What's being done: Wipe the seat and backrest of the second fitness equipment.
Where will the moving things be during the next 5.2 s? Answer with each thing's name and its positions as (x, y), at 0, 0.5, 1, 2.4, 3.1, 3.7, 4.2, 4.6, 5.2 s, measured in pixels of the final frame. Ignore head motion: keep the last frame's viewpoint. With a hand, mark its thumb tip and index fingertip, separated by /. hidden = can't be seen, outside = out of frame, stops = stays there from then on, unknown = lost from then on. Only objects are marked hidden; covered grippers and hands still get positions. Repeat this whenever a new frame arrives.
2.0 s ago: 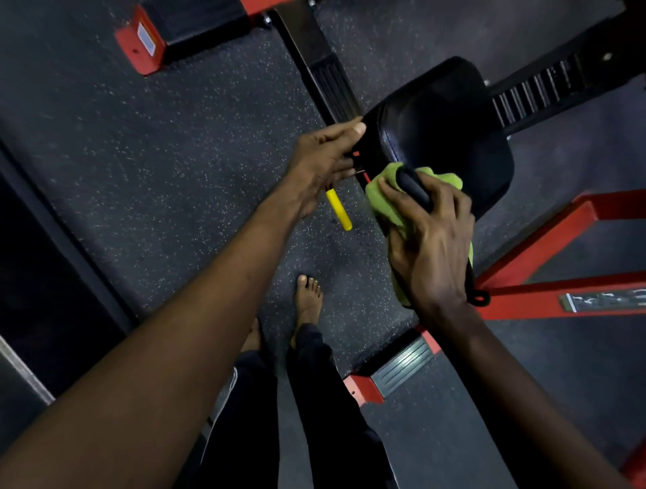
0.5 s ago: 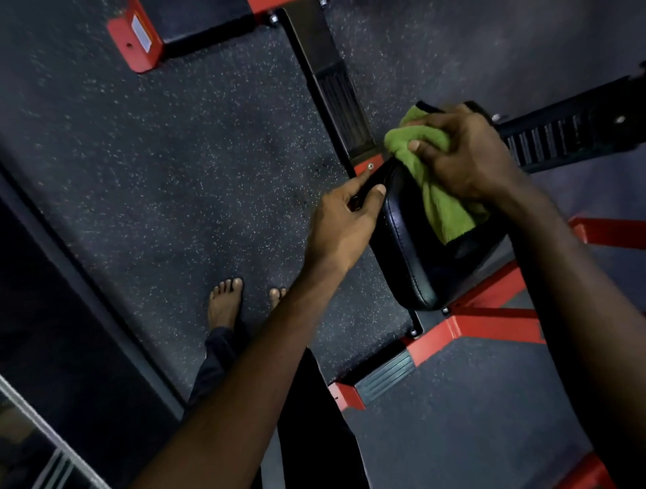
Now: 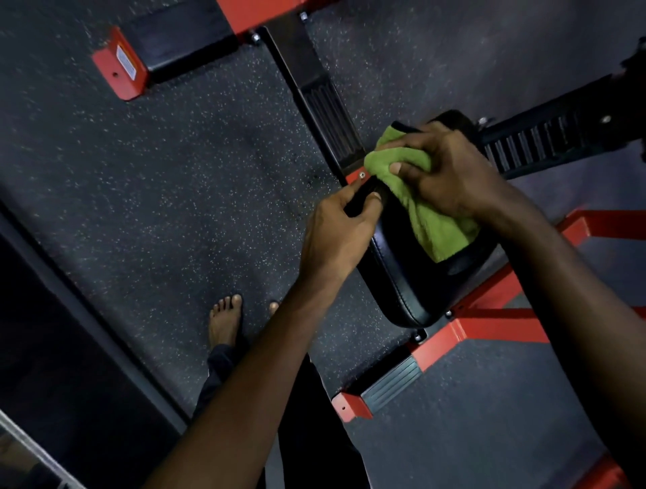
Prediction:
green cleaning cloth with dark trim: (422, 192) (439, 171) (440, 164) (485, 198) (609, 174) hidden hidden hidden hidden
left hand: (378, 194)/(367, 179) (382, 177)/(377, 167) (416, 156)/(419, 155) (453, 145)/(413, 128) (585, 102)/(530, 97) unknown
right hand: (392, 159)/(383, 134) (418, 133)/(425, 108) (426, 139)/(423, 114) (491, 169)/(502, 149) (630, 137)/outside unknown

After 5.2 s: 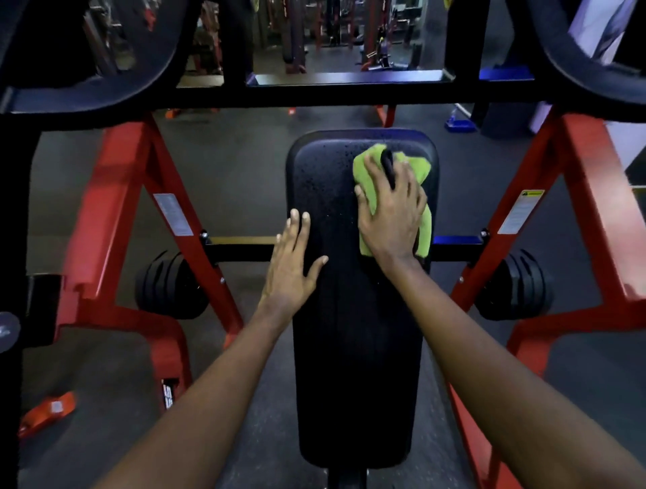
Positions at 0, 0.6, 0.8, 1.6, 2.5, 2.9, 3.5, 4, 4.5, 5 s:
green cleaning cloth with dark trim: (391, 197) (357, 179) (346, 156) (335, 145) (422, 162) (419, 154) (433, 177) (432, 174) (434, 181) (427, 192)
left hand: (324, 256)/(302, 217) (320, 255)/(302, 220) (320, 254)/(302, 220) (299, 165)/(296, 140) (324, 141)/(327, 124) (321, 140)/(325, 125) (322, 140)/(327, 124) (324, 140)/(327, 126) (325, 141)/(328, 127) (326, 142)/(322, 123)
right hand: (357, 200)/(362, 170) (335, 177)/(333, 149) (322, 148)/(320, 121) (323, 132)/(323, 108) (416, 144)/(425, 118) (415, 130)/(424, 109) (429, 157)/(444, 132) (431, 151)/(447, 128) (433, 155)/(448, 135) (420, 164)/(436, 141)

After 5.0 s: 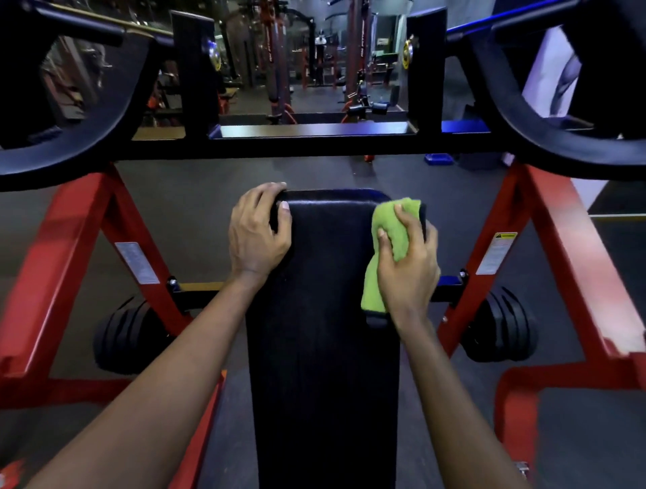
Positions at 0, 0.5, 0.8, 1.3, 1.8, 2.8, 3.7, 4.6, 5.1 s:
green cleaning cloth with dark trim: (390, 256) (378, 250) (352, 214) (293, 222) (261, 227) (264, 234) (283, 300) (318, 256) (330, 288)
left hand: (281, 204)/(277, 184) (278, 240)/(240, 216) (273, 288)/(235, 257) (269, 332)/(235, 300) (266, 358)/(240, 324) (258, 369)/(241, 333) (259, 372)/(241, 334) (236, 307)/(238, 280) (257, 289)/(230, 254)
right hand: (381, 227)/(396, 204) (373, 228)/(386, 204) (320, 204)/(325, 181) (267, 230)/(259, 204) (236, 268)/(230, 257) (257, 250)/(234, 219) (281, 321)/(250, 288) (305, 257)/(310, 219) (334, 294)/(325, 254)

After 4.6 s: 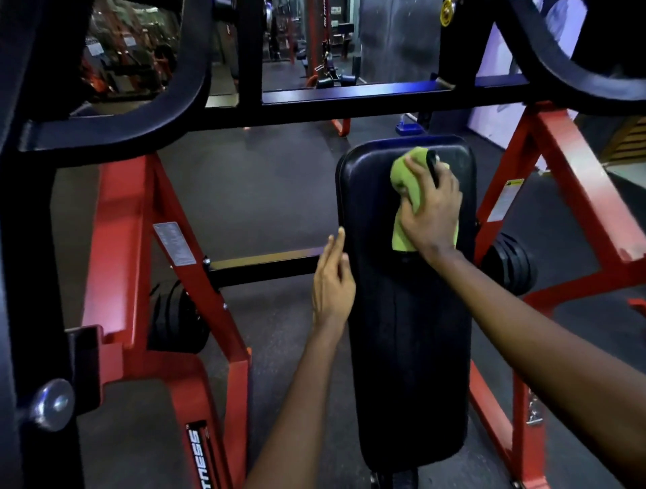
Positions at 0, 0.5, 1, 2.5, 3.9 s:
green cleaning cloth with dark trim: (417, 197) (425, 226) (417, 180) (467, 320) (414, 243)
left hand: (343, 252)/(338, 229) (366, 231)/(337, 203) (364, 234)/(338, 205) (359, 234)/(336, 207) (378, 346)/(347, 322)
right hand: (404, 200)/(409, 165) (426, 232)/(421, 195) (421, 181)/(414, 148) (460, 311)/(474, 290) (405, 251)/(389, 219)

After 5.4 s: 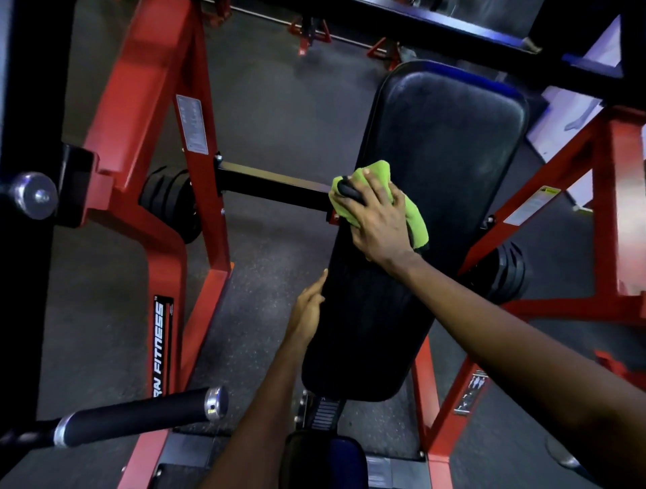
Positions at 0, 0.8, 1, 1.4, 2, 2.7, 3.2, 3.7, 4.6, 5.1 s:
green cleaning cloth with dark trim: (376, 204) (383, 263) (373, 289) (413, 295) (435, 298) (431, 321) (430, 326) (419, 327) (373, 330) (355, 326)
left hand: (321, 297)/(331, 271) (317, 245)/(335, 248) (339, 258)/(335, 238) (356, 267)/(336, 234) (352, 269)/(336, 241) (353, 267)/(335, 243) (355, 267)/(336, 246) (335, 343)/(311, 312) (327, 363)/(308, 335) (323, 371)/(306, 346)
right hand: (358, 227)/(342, 199) (366, 279)/(356, 247) (356, 311)/(342, 286) (407, 306)/(398, 271) (426, 307)/(439, 276) (422, 314)/(441, 296) (421, 323)/(438, 299) (406, 330)/(410, 303) (363, 338)/(347, 317) (343, 339)/(326, 321)

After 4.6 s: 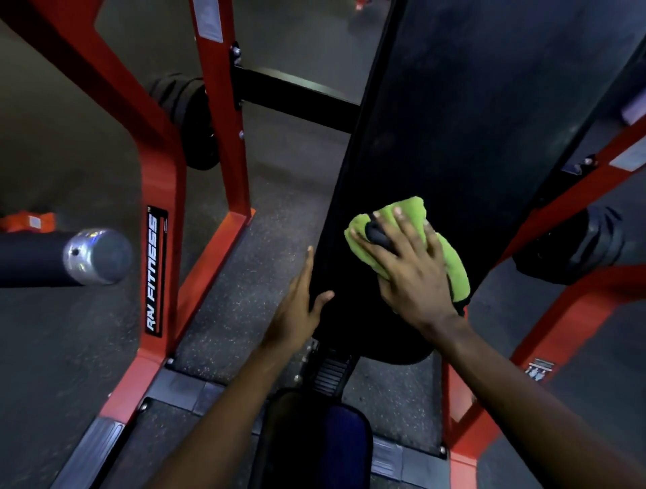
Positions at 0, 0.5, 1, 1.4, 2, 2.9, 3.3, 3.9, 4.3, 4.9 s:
green cleaning cloth with dark trim: (406, 247) (379, 236) (367, 237) (365, 223) (351, 269) (330, 319) (349, 335) (367, 331) (410, 319) (418, 283)
left hand: (333, 291)/(311, 251) (326, 302)/(306, 264) (324, 302)/(305, 266) (293, 333)/(302, 291) (249, 273)/(299, 287) (279, 231)/(315, 252) (331, 261)/(331, 248) (322, 260)/(327, 259) (323, 260)/(329, 262) (325, 262)/(314, 249)
right hand: (390, 260)/(369, 222) (358, 257)/(336, 224) (347, 258)/(327, 229) (342, 242)/(328, 206) (332, 288)/(317, 254) (305, 335)/(288, 316) (342, 353)/(316, 330) (355, 342)/(329, 315) (411, 327)/(400, 291) (400, 288)/(406, 250)

